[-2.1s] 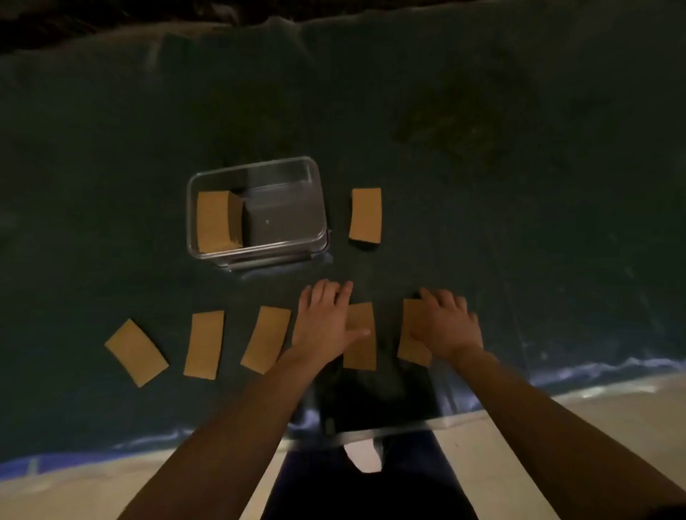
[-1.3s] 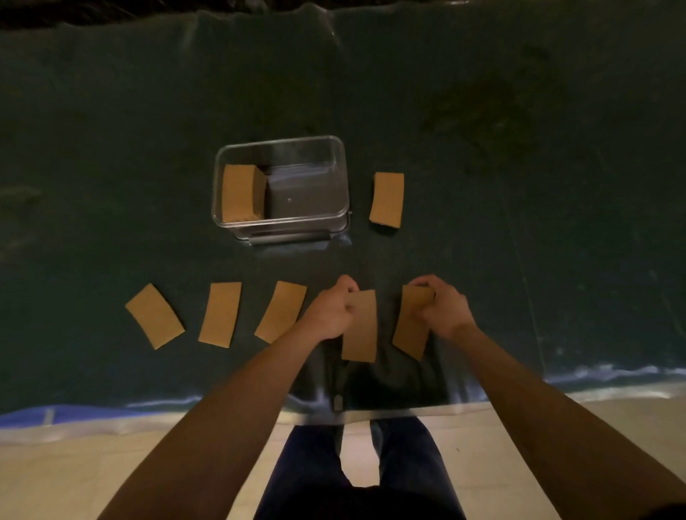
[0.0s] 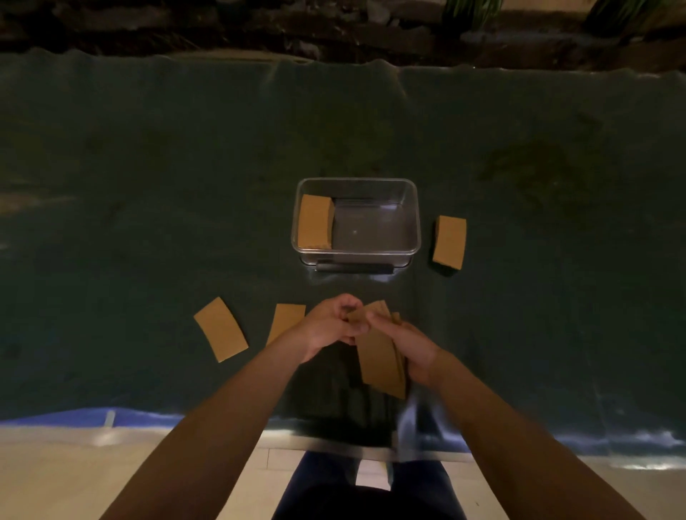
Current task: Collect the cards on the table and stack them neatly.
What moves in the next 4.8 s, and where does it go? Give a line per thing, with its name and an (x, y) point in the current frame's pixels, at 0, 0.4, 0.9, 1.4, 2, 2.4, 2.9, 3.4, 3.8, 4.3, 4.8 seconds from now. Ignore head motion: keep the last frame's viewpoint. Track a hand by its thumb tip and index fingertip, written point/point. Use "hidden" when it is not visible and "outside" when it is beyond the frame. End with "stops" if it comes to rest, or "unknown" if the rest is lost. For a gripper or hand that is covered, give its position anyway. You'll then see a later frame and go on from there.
brown cardboard card: (405, 357) (370, 346) (382, 350) (377, 354) (374, 350) (375, 353) (375, 367) hidden hidden hidden hidden
brown cardboard card: (285, 323) (287, 339) (286, 336) (286, 337) (233, 333) (232, 337) (340, 340) hidden hidden hidden hidden
brown cardboard card: (221, 329) (221, 329) (221, 329) (221, 329) (219, 350) hidden hidden hidden hidden hidden hidden
left hand: (365, 330)/(364, 314) (298, 323)/(301, 293) (271, 339)/(281, 306) (271, 340)/(283, 310) (219, 315)/(211, 305) (214, 321)/(208, 308) (322, 317)/(323, 293) (372, 316)/(376, 283) (377, 389)/(405, 272) (398, 384)/(439, 277) (448, 369)/(514, 283)
right hand: (366, 313)/(359, 321) (360, 307)/(349, 306) (372, 310)/(364, 310) (364, 314)/(359, 316) (360, 311)/(355, 313) (361, 313)/(356, 315) (357, 299)/(334, 323) (371, 286)/(347, 310) (386, 266)/(357, 295) (422, 261)/(376, 287) (486, 253)/(431, 266)

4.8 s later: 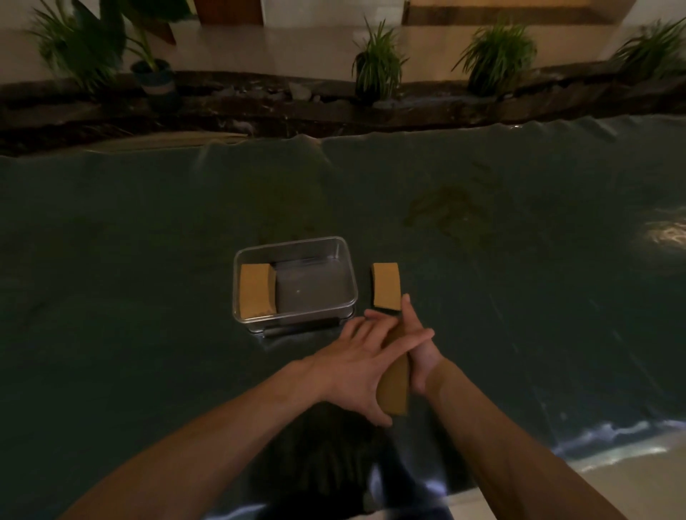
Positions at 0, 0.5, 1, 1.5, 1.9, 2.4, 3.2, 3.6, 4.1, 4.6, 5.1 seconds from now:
stack of brown cardboard cards: (386, 286) (386, 286) (386, 286) hidden hidden hidden (390, 282) (390, 286) (403, 296) (401, 297) (383, 335)
left hand: (395, 414)/(432, 320) (456, 341)/(476, 256) (463, 333)/(487, 262) (405, 294)/(426, 233) (398, 301)/(413, 251) (387, 311)/(408, 268) (402, 269)/(369, 241) (380, 280)/(375, 284) (401, 284)/(395, 287) (394, 294)/(389, 291) (374, 337)/(374, 326)
right hand: (409, 295)/(368, 314) (452, 263)/(416, 279) (455, 251)/(422, 275) (409, 261)/(407, 268) (399, 271)/(399, 274) (399, 281)/(402, 292) (400, 273)/(409, 278) (397, 280)/(396, 280) (406, 294)/(403, 293) (400, 302)/(400, 289) (379, 348)/(383, 326)

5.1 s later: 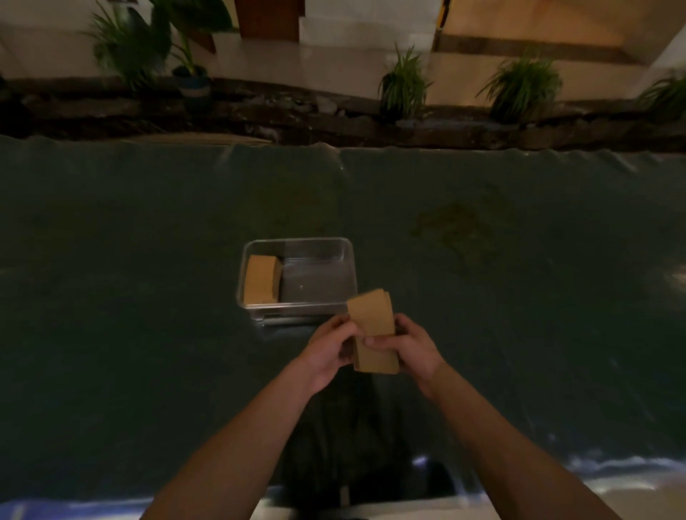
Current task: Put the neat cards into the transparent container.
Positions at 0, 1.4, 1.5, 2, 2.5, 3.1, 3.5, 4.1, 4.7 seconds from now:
stack of brown cardboard cards: (374, 331) (219, 385) (225, 384) (233, 388) (235, 388) (237, 389) (237, 391) (248, 389) (258, 390)
left hand: (365, 331)/(366, 322) (212, 407)/(212, 376) (217, 405)/(219, 376) (225, 411)/(227, 371) (175, 383)/(177, 360) (188, 371)/(202, 361) (193, 375)/(205, 361) (234, 410)/(240, 363) (232, 406)/(239, 363)
right hand: (367, 341)/(375, 322) (230, 397)/(232, 369) (237, 395)/(239, 368) (241, 404)/(252, 374) (242, 406)/(250, 372) (243, 407)/(255, 376) (242, 409)/(257, 378) (241, 403)/(256, 374) (261, 419)/(289, 372)

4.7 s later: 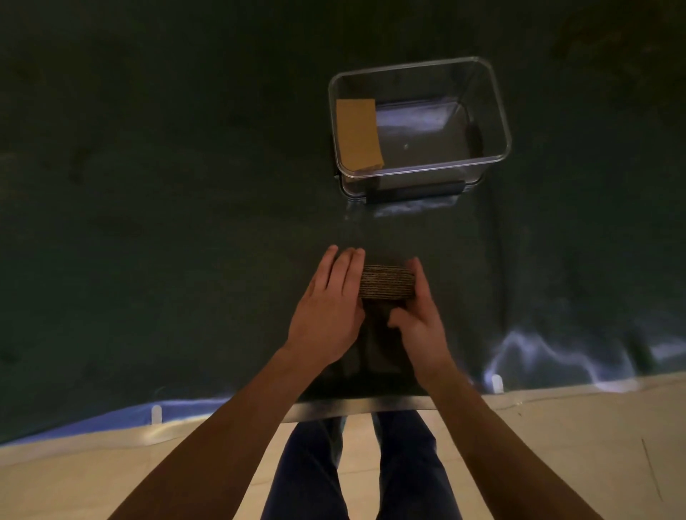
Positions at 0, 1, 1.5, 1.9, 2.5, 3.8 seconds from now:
stack of brown cardboard cards: (386, 282) (386, 288) (367, 284) (363, 287) stops
left hand: (356, 302)/(355, 252) (355, 307)/(355, 260) (345, 300)/(349, 265) (337, 307)/(332, 273) (331, 309)/(328, 278) (328, 315)/(323, 287)
right hand: (397, 314)/(420, 259) (384, 317)/(413, 250) (380, 301)/(378, 265) (377, 309)/(386, 271) (376, 308)/(384, 274) (377, 315)/(385, 288)

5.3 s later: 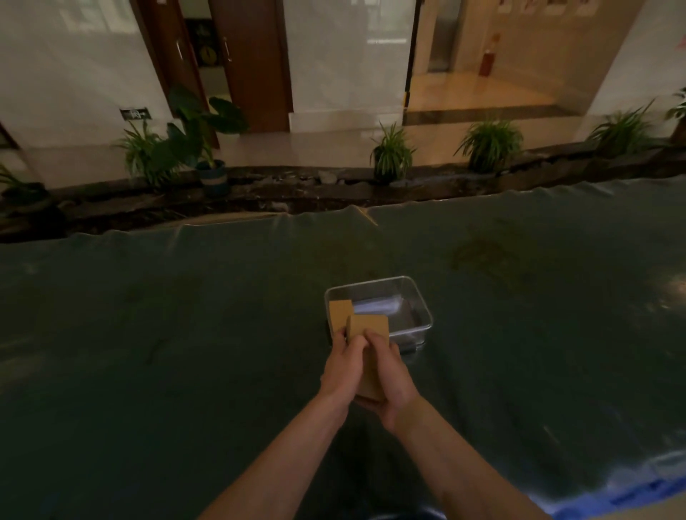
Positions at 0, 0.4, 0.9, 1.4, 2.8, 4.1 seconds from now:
stack of brown cardboard cards: (369, 345) (411, 307) (433, 287) (415, 280) (399, 307) (407, 311)
left hand: (364, 334)/(354, 324) (408, 299)/(396, 294) (431, 280)/(417, 278) (417, 271)/(406, 277) (395, 300)/(390, 304) (401, 310)/(402, 318)
right hand: (365, 333)/(364, 335) (412, 297)/(410, 301) (436, 277)/(429, 285) (417, 268)/(412, 278) (417, 295)/(414, 284) (416, 299)/(419, 290)

